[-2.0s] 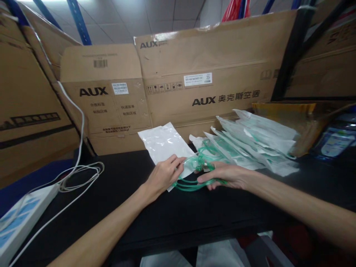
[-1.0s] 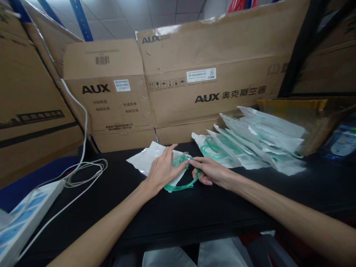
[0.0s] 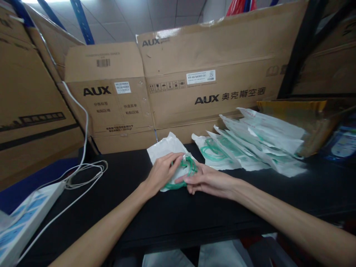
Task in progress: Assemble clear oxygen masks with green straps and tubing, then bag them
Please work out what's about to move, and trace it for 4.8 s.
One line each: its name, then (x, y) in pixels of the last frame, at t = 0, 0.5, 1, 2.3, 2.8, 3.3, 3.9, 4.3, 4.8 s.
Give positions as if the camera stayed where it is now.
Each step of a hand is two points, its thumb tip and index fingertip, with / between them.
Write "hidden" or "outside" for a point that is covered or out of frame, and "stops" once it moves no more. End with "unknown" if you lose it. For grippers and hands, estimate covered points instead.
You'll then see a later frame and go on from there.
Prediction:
white and clear plastic pouch: (169, 156) (158, 158) (162, 157) (162, 163) (163, 160) (165, 159) (165, 148) (170, 150) (164, 145)
oxygen mask with coiled green tubing: (181, 172) (175, 171) (171, 168) (172, 167) (169, 161) (167, 160) (165, 148) (169, 150) (163, 144)
right hand: (184, 182)/(180, 167) (182, 172)/(181, 172) (178, 169)/(178, 165) (182, 158)/(177, 156) (176, 163)/(171, 158) (172, 168)/(170, 161) (173, 156)/(171, 152) (173, 160)/(172, 156) (170, 156)/(170, 155)

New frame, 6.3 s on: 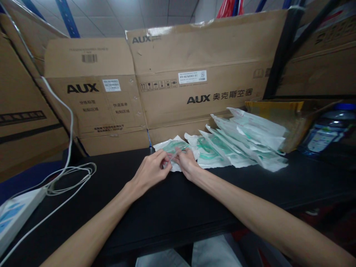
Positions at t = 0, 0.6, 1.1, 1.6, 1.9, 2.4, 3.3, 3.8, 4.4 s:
white and clear plastic pouch: (175, 151) (174, 143) (159, 141) (151, 136) (156, 137) (158, 144) (188, 122) (264, 109) (265, 120)
oxygen mask with coiled green tubing: (175, 148) (171, 138) (158, 137) (151, 132) (156, 132) (158, 141) hidden hidden hidden
left hand: (167, 163)/(167, 165) (165, 148)/(163, 157) (157, 144)/(158, 145) (147, 143)/(148, 141) (144, 140)/(149, 142) (146, 146)/(149, 144) (158, 141)/(170, 156) (167, 148)/(175, 162) (173, 154)/(175, 165)
right hand: (175, 148)/(179, 146) (172, 146)/(179, 145) (166, 151)/(170, 146) (173, 144)/(177, 143) (172, 144)/(171, 148) (179, 137)/(179, 139) (212, 124)/(200, 123) (279, 114)/(281, 119) (279, 126)/(278, 124)

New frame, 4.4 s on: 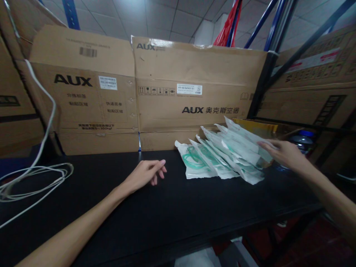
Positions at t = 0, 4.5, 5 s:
white and clear plastic pouch: (249, 137) (239, 136) (239, 136)

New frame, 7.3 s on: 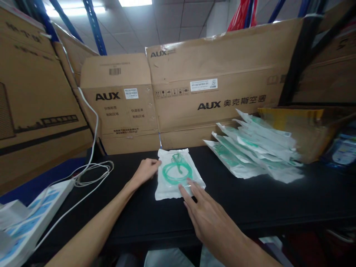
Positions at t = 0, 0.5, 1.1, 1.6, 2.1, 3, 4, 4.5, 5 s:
white and clear plastic pouch: (179, 174) (182, 173) (180, 175) (179, 176) (175, 176) (174, 180) (167, 183) (163, 175) (158, 172)
coiled green tubing: (177, 173) (180, 172) (178, 176) (177, 181) (189, 216) (195, 201) (198, 200) (220, 198) (223, 196)
clear oxygen mask with green strap: (177, 159) (177, 159) (177, 160) (177, 161) (178, 175) (180, 175) (179, 177) (196, 173) (203, 169)
left hand: (162, 162)/(158, 173) (162, 163)/(158, 174) (159, 161)/(158, 170) (159, 162)/(158, 171) (155, 161)/(153, 167) (167, 162)/(163, 165) (173, 173)/(175, 166) (169, 173)/(170, 162) (179, 179)/(179, 165)
right hand: (190, 203)/(179, 185) (186, 190)/(181, 176) (180, 192)/(180, 187) (179, 196)/(180, 193) (206, 238)/(201, 223) (208, 218)/(205, 215) (202, 185)/(202, 181) (228, 184)/(227, 185) (236, 181)/(233, 183)

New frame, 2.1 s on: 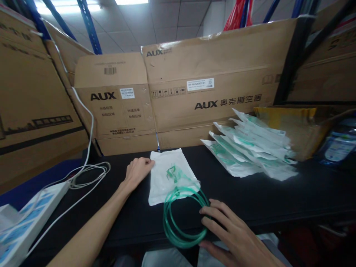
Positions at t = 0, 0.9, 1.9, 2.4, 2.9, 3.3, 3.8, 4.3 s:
white and clear plastic pouch: (172, 177) (172, 180) (164, 183) (160, 175) (155, 172) (176, 158) (177, 156) (181, 153)
coiled green tubing: (186, 217) (193, 200) (195, 200) (217, 198) (221, 195) (221, 198) (222, 201) (223, 203)
clear oxygen mask with green strap: (175, 175) (178, 173) (177, 176) (194, 173) (203, 168) (208, 168) (207, 169) (202, 172)
left hand: (152, 162)/(150, 168) (164, 162)/(160, 166) (170, 173)/(173, 167) (166, 174)/(168, 163) (176, 180)/(176, 166) (195, 163)/(192, 155) (180, 158)/(170, 152) (179, 143)/(176, 144)
right hand: (202, 238)/(198, 224) (205, 218)/(201, 215) (199, 185)/(199, 181) (224, 183)/(223, 185) (232, 180)/(230, 182) (231, 180)/(228, 183) (229, 181)/(227, 182) (228, 183)/(223, 181)

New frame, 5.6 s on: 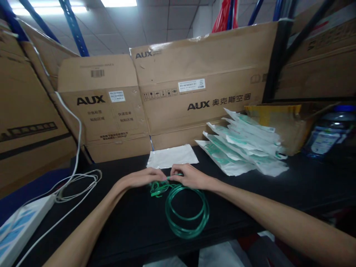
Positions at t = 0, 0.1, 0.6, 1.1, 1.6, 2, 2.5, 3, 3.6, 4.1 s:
coiled green tubing: (187, 210) (187, 211) (186, 211) (186, 211) (186, 211) (186, 211) (184, 216) (190, 220) stops
clear oxygen mask with green strap: (159, 187) (159, 186) (158, 183) (158, 184) (157, 185) (158, 183) (155, 185) (150, 185) (145, 190) hidden
left hand: (166, 179)/(166, 185) (166, 177)/(167, 184) (165, 173)/(167, 182) (164, 176)/(165, 182) (165, 178)/(166, 181) (166, 177)/(166, 179) (164, 179)/(163, 182) (160, 177)/(160, 181) (168, 175)/(165, 179) (185, 200)/(172, 195)
right hand: (169, 179)/(171, 180) (170, 176)/(171, 178) (169, 178)/(170, 178) (169, 177)/(172, 181) (169, 176)/(172, 182) (170, 174)/(174, 182) (167, 177)/(171, 183) (168, 174)/(170, 176) (170, 185)/(176, 189) (187, 198)/(184, 190)

